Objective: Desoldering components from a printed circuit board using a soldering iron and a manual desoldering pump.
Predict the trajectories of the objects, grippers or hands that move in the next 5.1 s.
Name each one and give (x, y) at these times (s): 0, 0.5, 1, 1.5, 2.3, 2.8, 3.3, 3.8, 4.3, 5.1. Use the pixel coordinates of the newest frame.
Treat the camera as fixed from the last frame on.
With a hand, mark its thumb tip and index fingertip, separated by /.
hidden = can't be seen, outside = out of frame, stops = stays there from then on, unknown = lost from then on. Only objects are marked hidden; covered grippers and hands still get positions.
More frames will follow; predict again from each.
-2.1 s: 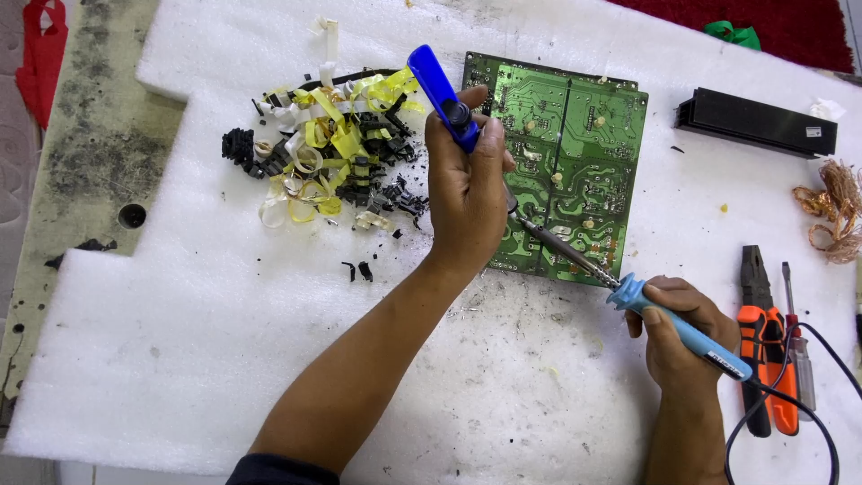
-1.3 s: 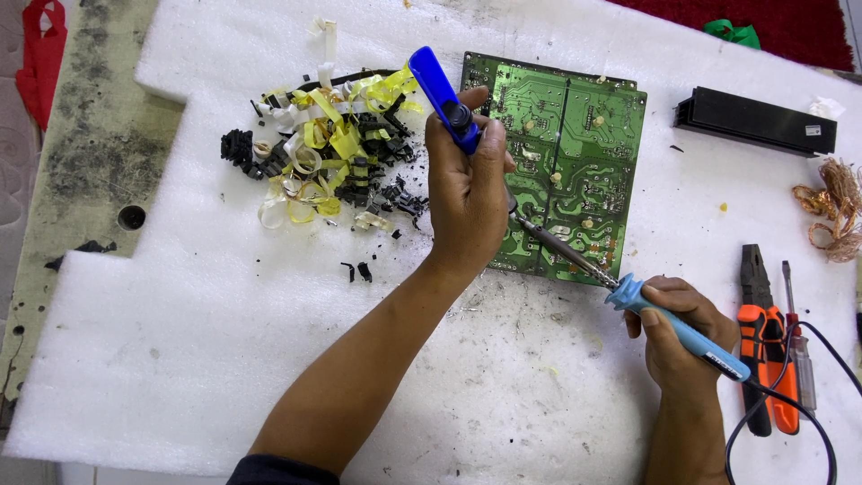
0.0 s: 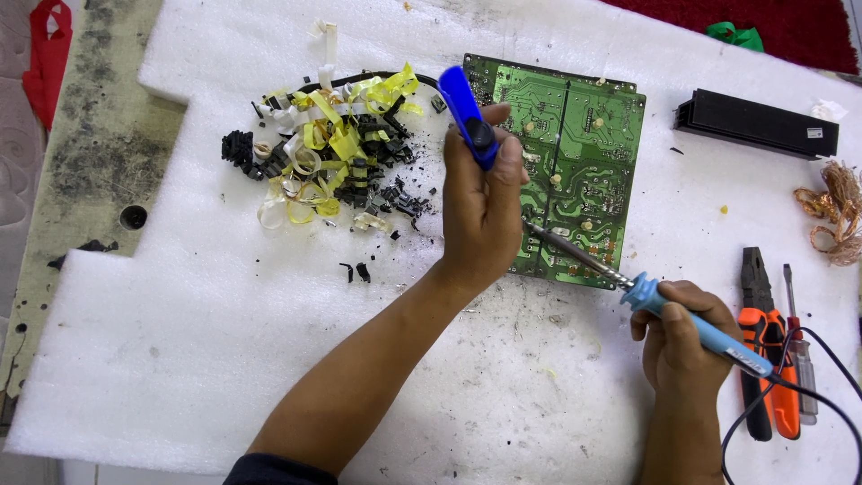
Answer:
light blue soldering iron: (655, 300) (687, 292) (683, 292) (683, 290) (686, 287) (688, 289) (733, 243) (668, 226) (661, 217) (659, 218)
blue and silver desoldering pump: (482, 143) (439, 134) (410, 146) (412, 124) (451, 120) (457, 122) (461, 127) (451, 127) (441, 129) (434, 122)
left hand: (510, 149)/(505, 117) (412, 139)/(482, 162) (365, 116)/(439, 174) (412, 102)/(427, 72) (476, 115)/(471, 83) (493, 129)/(488, 91) (495, 129)/(495, 100) (485, 123)/(489, 110) (476, 119)/(478, 105) (469, 115)/(469, 100)
right hand: (668, 306)/(663, 293) (721, 301)/(707, 289) (716, 298)/(699, 287) (717, 298)/(699, 286) (750, 303)/(705, 278) (711, 302)/(704, 282) (759, 240)/(746, 236) (709, 203)/(676, 215) (702, 197)/(669, 208) (696, 198)/(666, 210)

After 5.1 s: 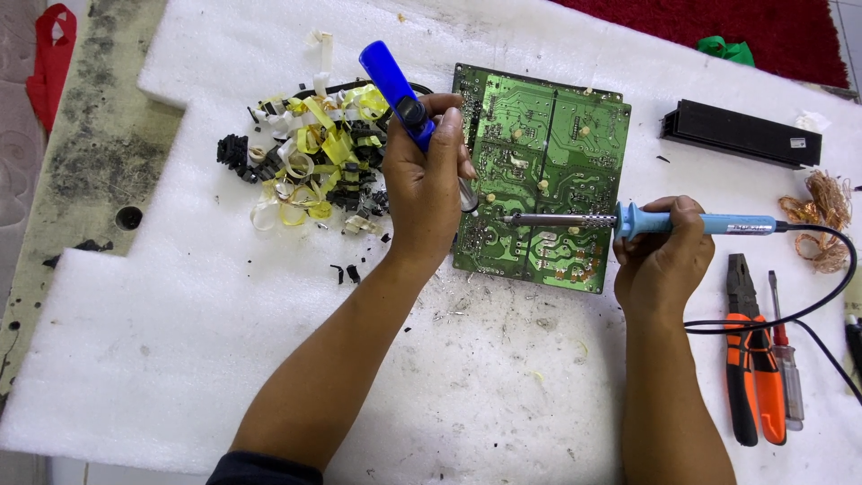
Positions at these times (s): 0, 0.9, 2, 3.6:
light blue soldering iron: (642, 222) (644, 227) (644, 225) (739, 171)
blue and silver desoldering pump: (420, 127) (427, 130) (432, 137) (485, 148)
left hand: (454, 120)/(454, 106) (460, 124)/(464, 109) (465, 130)/(468, 117) (496, 164)/(517, 186)
right hand: (678, 203)/(649, 215) (662, 207)/(654, 220) (657, 203)/(652, 220) (778, 213)/(735, 177)

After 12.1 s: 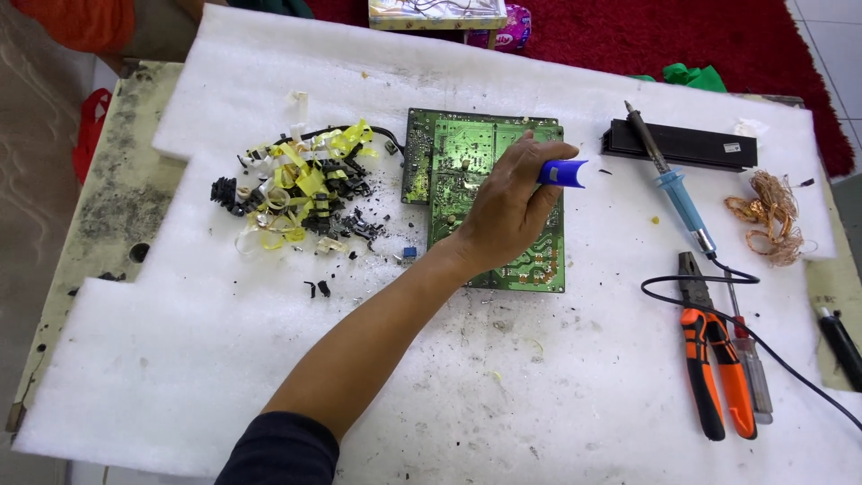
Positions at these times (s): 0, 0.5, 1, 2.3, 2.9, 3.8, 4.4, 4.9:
light blue soldering iron: (672, 185) (672, 185) (672, 185) (682, 168) (697, 170) (666, 186) (630, 192) (606, 191)
blue and silver desoldering pump: (554, 172) (537, 162) (502, 121) (450, 131) (413, 136) (422, 135) (402, 139) (402, 139)
left hand: (560, 179)/(573, 151) (545, 172)/(557, 141) (523, 132)/(532, 111) (471, 134)/(484, 114) (431, 130)/(440, 109) (444, 137)/(445, 109) (426, 131)/(408, 97) (423, 129)/(408, 97)

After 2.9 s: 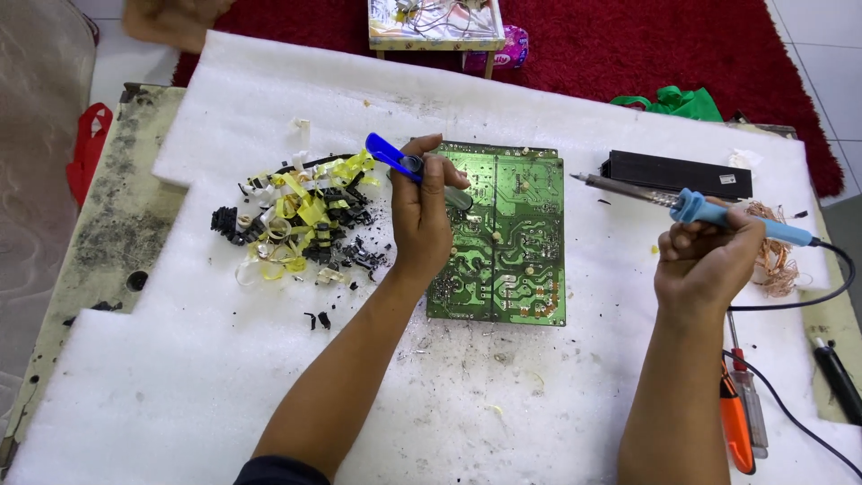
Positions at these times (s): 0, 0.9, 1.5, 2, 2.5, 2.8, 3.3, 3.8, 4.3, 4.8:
light blue soldering iron: (696, 209) (666, 224) (631, 231) (607, 227) (632, 231) (644, 239) (635, 238) (609, 229) (617, 230) (618, 231)
left hand: (433, 163)/(442, 141) (446, 169)/(447, 141) (428, 164)/(410, 130) (425, 162)/(410, 129) (420, 154)/(406, 125) (430, 157)/(419, 127) (442, 165)/(427, 134) (433, 164)/(420, 133) (438, 171)/(424, 139) (440, 171)/(426, 138)
right hand: (729, 213)/(707, 205) (704, 228)/(680, 223) (671, 229)/(644, 224) (645, 225)/(617, 218) (661, 212)/(645, 227) (679, 213)/(657, 238) (671, 214)/(649, 236) (645, 209)/(622, 225) (657, 211)/(633, 225) (659, 211)/(637, 227)

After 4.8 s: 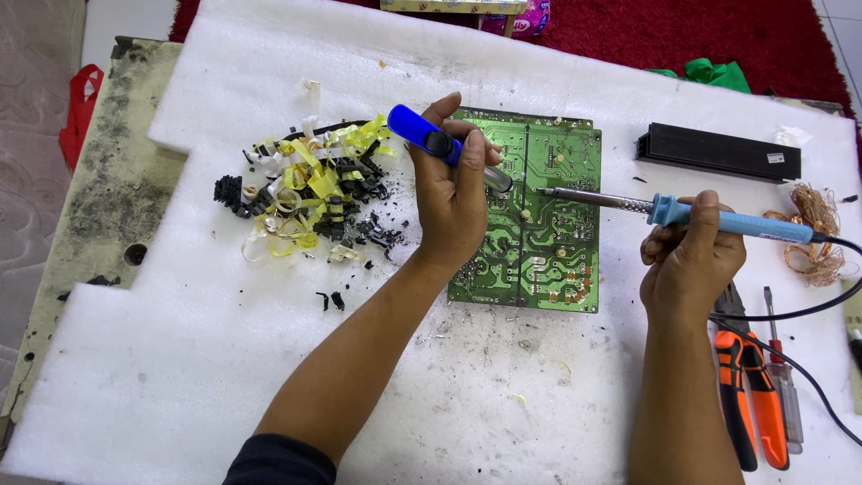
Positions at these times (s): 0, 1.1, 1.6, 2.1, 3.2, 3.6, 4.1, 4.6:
light blue soldering iron: (675, 213) (675, 219) (672, 220) (671, 220) (666, 232) (665, 234) (663, 241) (699, 229)
blue and silver desoldering pump: (448, 150) (448, 145) (452, 142) (465, 94) (475, 134) (476, 135) (479, 136) (495, 139)
left hand: (473, 141)/(458, 103) (475, 138)/(457, 100) (478, 135)/(465, 99) (492, 89)/(473, 50) (503, 129)/(482, 87) (505, 130)/(484, 89) (508, 131)/(487, 90) (528, 141)/(512, 100)
right hand: (711, 192)/(682, 209) (689, 203)/(686, 217) (681, 203)/(686, 223) (679, 204)/(683, 222) (673, 217)/(682, 233) (672, 222)/(679, 236) (663, 232)/(670, 239) (711, 214)/(716, 235)

